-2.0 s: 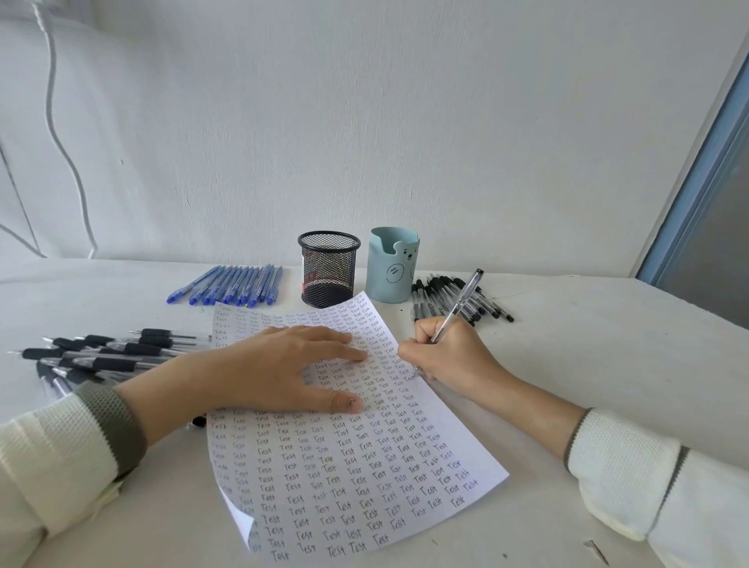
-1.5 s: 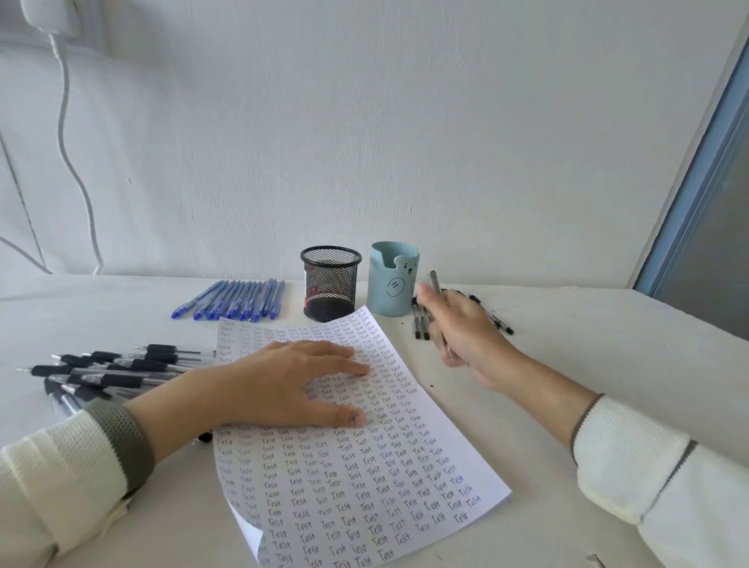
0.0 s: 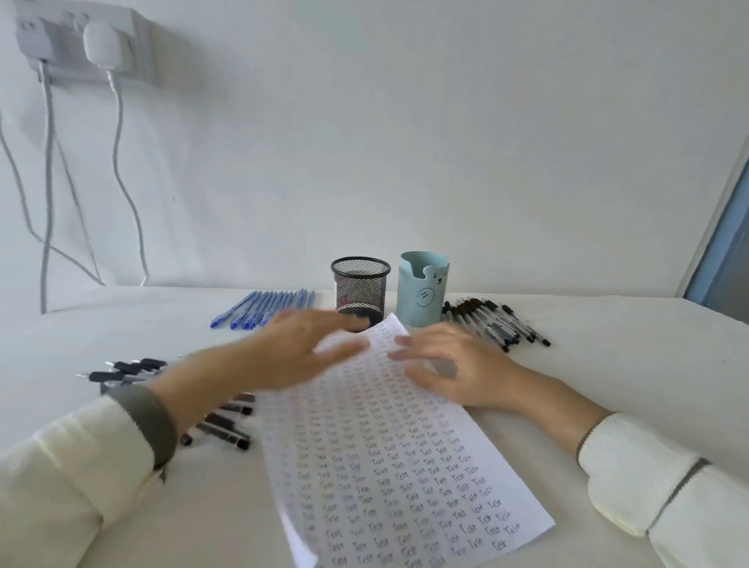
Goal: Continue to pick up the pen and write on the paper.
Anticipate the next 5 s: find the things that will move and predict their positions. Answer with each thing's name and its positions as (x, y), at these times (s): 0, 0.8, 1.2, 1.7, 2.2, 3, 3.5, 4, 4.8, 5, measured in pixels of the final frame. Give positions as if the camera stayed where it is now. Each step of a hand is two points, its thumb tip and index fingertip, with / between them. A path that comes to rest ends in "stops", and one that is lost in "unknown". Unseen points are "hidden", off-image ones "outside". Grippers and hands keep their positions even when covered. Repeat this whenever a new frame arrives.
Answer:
clear pen with black grip: hidden (211, 358) (305, 297) (363, 379) (496, 317) (481, 310) (488, 361) (491, 350) stops
left hand: (368, 343)/(372, 323) (234, 360)/(234, 360) (303, 294)/(305, 291) (373, 380)/(379, 356) (394, 429)/(409, 381) stops
right hand: (407, 372)/(388, 355) (412, 378)/(395, 366) (414, 373)/(393, 367) (395, 393)/(397, 381) (500, 251)/(473, 274) (473, 285)/(432, 300) (415, 383)/(420, 377) (440, 376)/(472, 394) (442, 381)/(468, 396) (442, 386)/(467, 402)

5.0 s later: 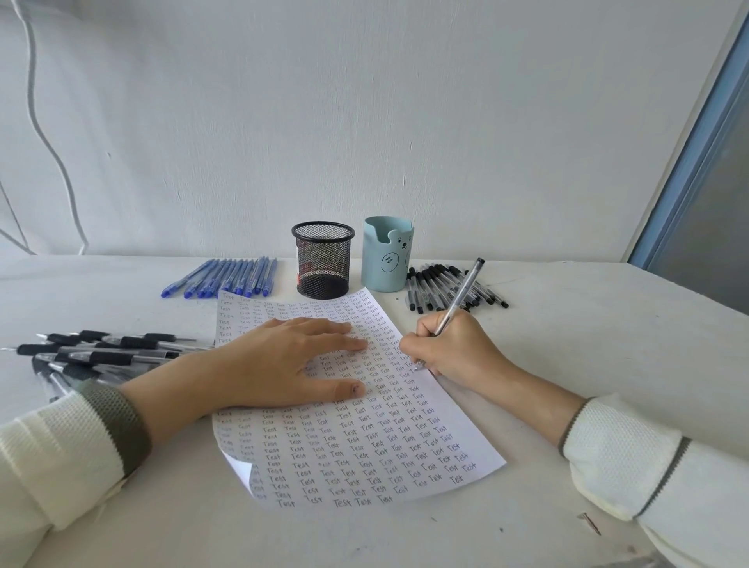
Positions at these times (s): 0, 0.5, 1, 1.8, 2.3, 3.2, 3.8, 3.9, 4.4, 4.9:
clear pen with black grip: (452, 308) (459, 307) (452, 307) (474, 303) (466, 296) (453, 285) hidden hidden hidden hidden
clear pen with black grip: (177, 338) (177, 338) (177, 338) (177, 338) (177, 338) (177, 338) (177, 339) (178, 339) (178, 339) (299, 249)
left hand: (361, 391)/(374, 343) (362, 390)/(374, 342) (361, 390)/(374, 342) (362, 390)/(373, 342) (362, 389)/(373, 340) (362, 390)/(375, 339) (242, 295)/(248, 295) (213, 312)/(216, 306) (191, 339)/(197, 339) (278, 253)/(284, 252)
right hand: (409, 346)/(432, 359) (413, 341)/(434, 357) (410, 344)/(436, 360) (422, 314)/(430, 343) (456, 268)/(425, 277) (430, 290)/(425, 282) (375, 349)/(360, 334) (377, 348)/(360, 335) stops

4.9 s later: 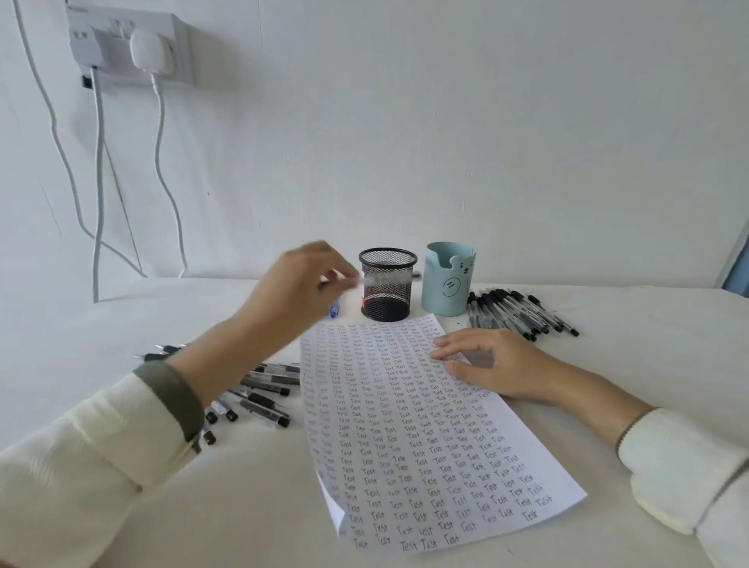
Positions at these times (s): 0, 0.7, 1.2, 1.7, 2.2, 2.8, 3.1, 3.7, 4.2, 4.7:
clear pen with black grip: (374, 276) (407, 353) (533, 314) (507, 306) (544, 367) (530, 345) (529, 342) (532, 341) (537, 343) (551, 337)
left hand: (352, 279)/(357, 279) (406, 366)/(402, 322) (411, 383)/(422, 360) (429, 409)/(431, 363) stops
right hand: (445, 369)/(430, 357) (444, 352)/(446, 352) (536, 255)/(511, 283) (496, 290)/(451, 306) (459, 379)/(487, 379) (473, 372)/(506, 389) (478, 375)/(510, 390) (482, 374)/(512, 389) (484, 372)/(512, 386) (496, 350)/(506, 378)

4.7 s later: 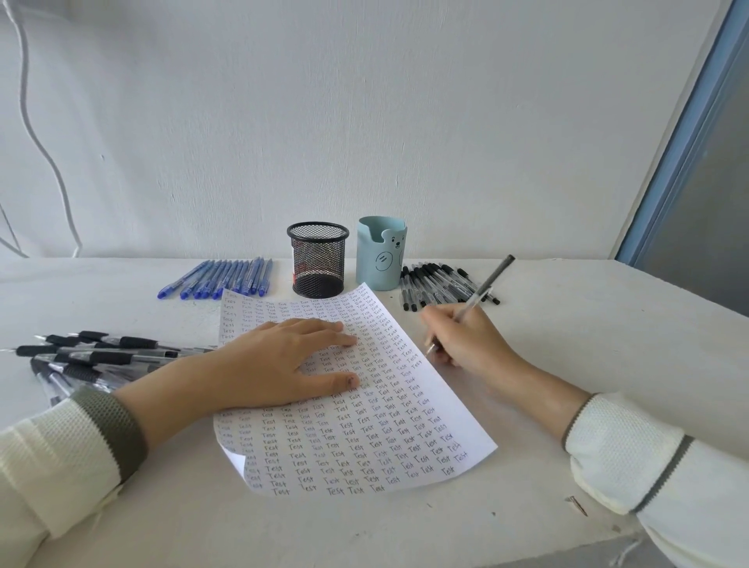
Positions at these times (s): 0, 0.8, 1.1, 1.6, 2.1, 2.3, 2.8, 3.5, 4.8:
sheet of paper with handwriting: (335, 386) (335, 386) (335, 386) (335, 386) (346, 396) (355, 393) (373, 396) (372, 395) (358, 396)
clear pen with black grip: (470, 303) (443, 252) (451, 272) hidden hidden hidden hidden hidden hidden
clear pen with black grip: hidden hidden hidden hidden hidden hidden hidden (242, 289) (430, 258)
left hand: (356, 381)/(362, 337) (358, 380)/(365, 334) (359, 380)/(365, 335) (353, 353)/(362, 331) (211, 340)/(210, 333) (222, 343)/(220, 341) (228, 341)/(231, 336) (275, 293)/(275, 289) (314, 375)/(315, 324)
right hand: (424, 320)/(432, 345) (439, 243)/(427, 242) (453, 278)/(442, 272) (384, 299)/(374, 298) (368, 351)/(352, 334) (374, 349)/(359, 335) (384, 338)/(368, 333) (383, 340)/(367, 332) (430, 232)/(420, 235)

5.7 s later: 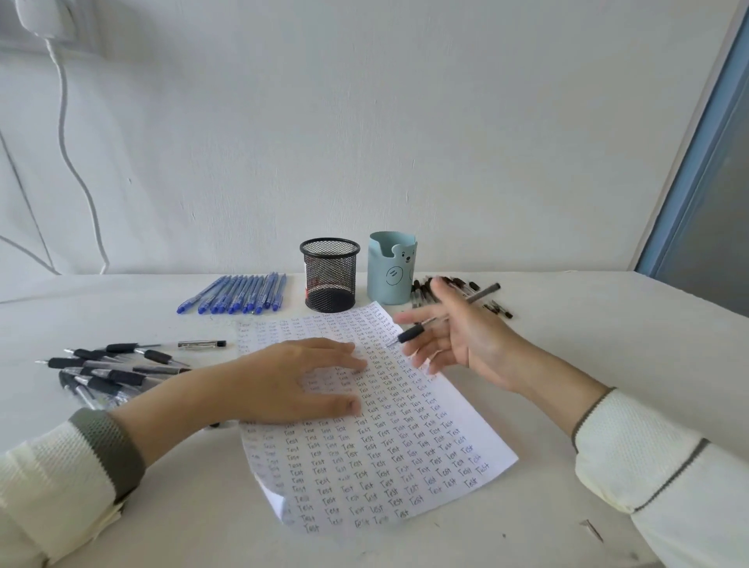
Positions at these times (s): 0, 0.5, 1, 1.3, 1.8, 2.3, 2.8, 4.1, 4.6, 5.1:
clear pen with black grip: (445, 315) (476, 330) (475, 329) (476, 327) (477, 327) (478, 327) (459, 272) (456, 298) hidden hidden
clear pen with black grip: (164, 345) (164, 345) (164, 345) (164, 345) (164, 345) (164, 345) (164, 345) (164, 345) (180, 346) (274, 290)
left hand: (363, 406)/(377, 365) (361, 410)/(377, 366) (361, 411)/(377, 368) (363, 412)/(378, 368) (363, 410)/(378, 370) (362, 411)/(379, 371) (365, 410)/(376, 368) (362, 405)/(377, 364) (227, 345)/(228, 343) (286, 289)/(292, 291)
right hand: (432, 281)/(393, 327) (429, 357)/(458, 372) (428, 358)/(455, 371) (431, 360)/(456, 372) (434, 359)/(459, 370) (438, 357)/(455, 370) (453, 240)/(426, 256) (437, 291)/(425, 285) (385, 361)/(375, 349) (384, 362)/(375, 348)

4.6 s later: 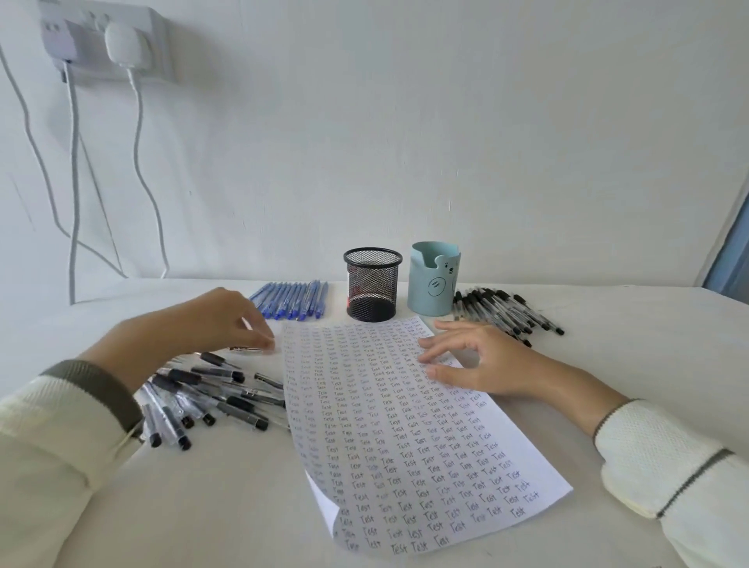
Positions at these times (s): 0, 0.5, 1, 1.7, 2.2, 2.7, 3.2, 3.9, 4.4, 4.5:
sheet of paper with handwriting: (398, 427) (403, 427) (403, 427) (403, 427) (401, 424) (398, 423) (386, 407) stops
clear pen with black grip: (234, 349) (323, 299) (394, 365) (418, 347) (445, 352) (446, 356) (481, 298) (525, 345) (515, 337) (514, 337)
left hand: (274, 350)/(275, 348) (332, 297)/(337, 299) (391, 402)/(383, 363) (394, 421)/(379, 344) (393, 419)/(374, 344) (391, 417)/(372, 343) (381, 403)/(364, 337) (433, 413)/(435, 369) (437, 421)/(449, 374) (437, 421)/(449, 374)
right hand: (427, 373)/(417, 360) (427, 374)/(416, 359) (442, 346)/(416, 341) (408, 339)/(399, 343) (402, 370)/(409, 343) (414, 373)/(408, 346) (457, 281)/(435, 277) (448, 355)/(485, 373) (464, 361)/(495, 375) (466, 362)/(493, 374)

